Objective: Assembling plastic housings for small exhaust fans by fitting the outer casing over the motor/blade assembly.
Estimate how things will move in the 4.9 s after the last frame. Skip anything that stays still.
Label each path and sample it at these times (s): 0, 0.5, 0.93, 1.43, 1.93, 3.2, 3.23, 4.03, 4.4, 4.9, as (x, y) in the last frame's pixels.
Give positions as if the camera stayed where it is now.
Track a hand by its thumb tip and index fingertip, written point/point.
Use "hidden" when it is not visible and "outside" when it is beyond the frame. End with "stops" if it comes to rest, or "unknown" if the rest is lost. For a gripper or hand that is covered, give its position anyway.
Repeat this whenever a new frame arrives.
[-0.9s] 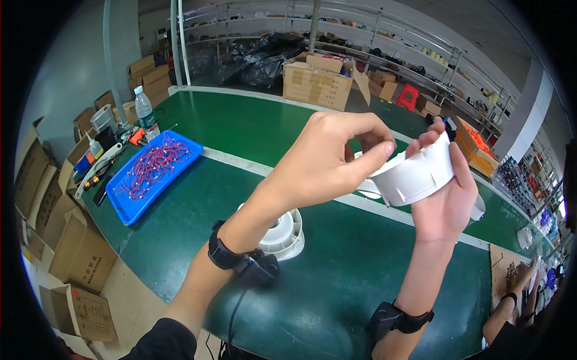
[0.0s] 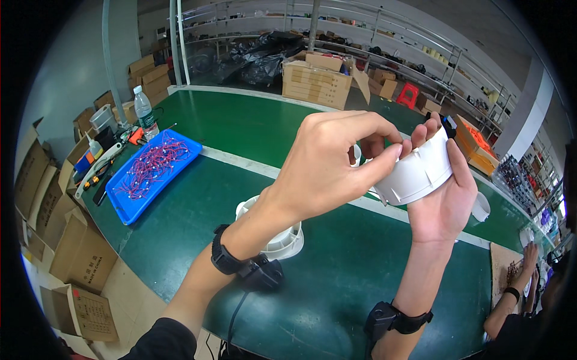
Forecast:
white plastic ring casing: (415, 173) (414, 172) (415, 172) (426, 171) (355, 209) (231, 124) (231, 124) hidden hidden hidden
white round motor base: (279, 233) (279, 233) (279, 233) (279, 233) (279, 233) (282, 146) (282, 144) hidden hidden hidden
right hand: (458, 145)/(439, 115) (455, 144)/(434, 113) (456, 145)/(433, 113) (469, 145)/(441, 117) (336, 254)/(348, 250) (292, 155)/(299, 149) (293, 152)/(299, 145) (125, 186)/(126, 187) (77, 298)/(77, 299) outside

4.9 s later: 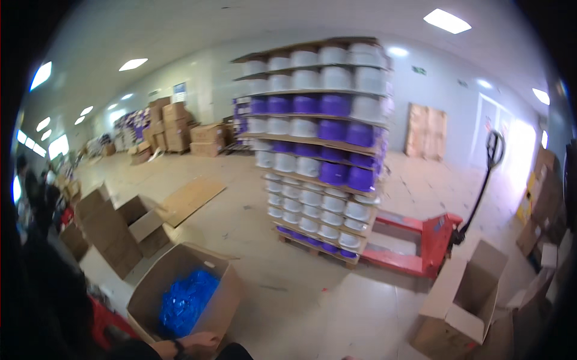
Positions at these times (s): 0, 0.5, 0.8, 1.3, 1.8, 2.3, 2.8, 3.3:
left hand: (218, 345)/(221, 341) outside/(243, 359) (302, 340)/(307, 337) (340, 128)/(347, 132) (314, 38)/(312, 36) (331, 57)/(322, 48) (339, 51)/(324, 45) (343, 54)/(326, 49)
right hand: outside outside outside (438, 219)/(433, 222) (406, 79)/(406, 78) (379, 68)/(379, 65) stops

